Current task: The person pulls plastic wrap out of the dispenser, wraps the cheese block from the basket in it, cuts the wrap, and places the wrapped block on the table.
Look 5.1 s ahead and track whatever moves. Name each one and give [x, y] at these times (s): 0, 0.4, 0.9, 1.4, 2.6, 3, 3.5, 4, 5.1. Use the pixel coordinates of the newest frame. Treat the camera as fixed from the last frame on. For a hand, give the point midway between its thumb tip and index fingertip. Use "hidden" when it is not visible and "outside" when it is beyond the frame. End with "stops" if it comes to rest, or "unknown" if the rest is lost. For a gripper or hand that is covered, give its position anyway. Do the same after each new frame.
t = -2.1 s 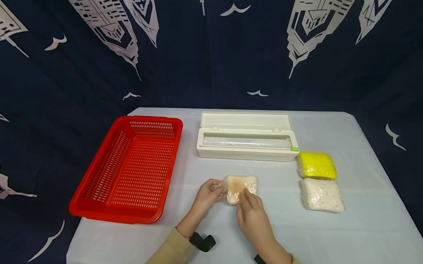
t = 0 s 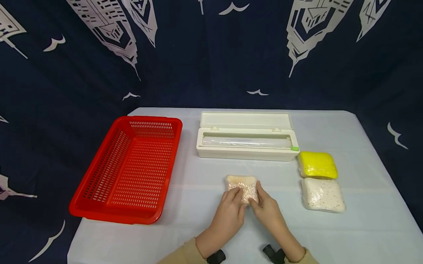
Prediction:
left hand: [248, 197] [251, 203] [232, 179] [232, 179] [232, 192] [232, 194] [218, 178] [219, 180] unknown
right hand: [259, 191] [260, 189] [257, 183] [256, 182] [258, 193] [257, 194] [259, 186] [253, 190] unknown

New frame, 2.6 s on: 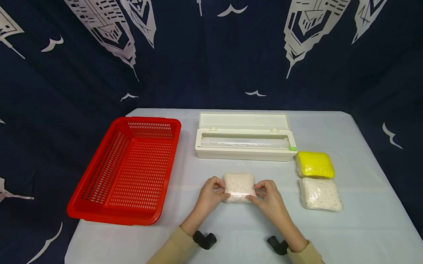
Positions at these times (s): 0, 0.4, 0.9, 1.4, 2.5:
left hand: [231, 192] [231, 194] [217, 178] [218, 180] unknown

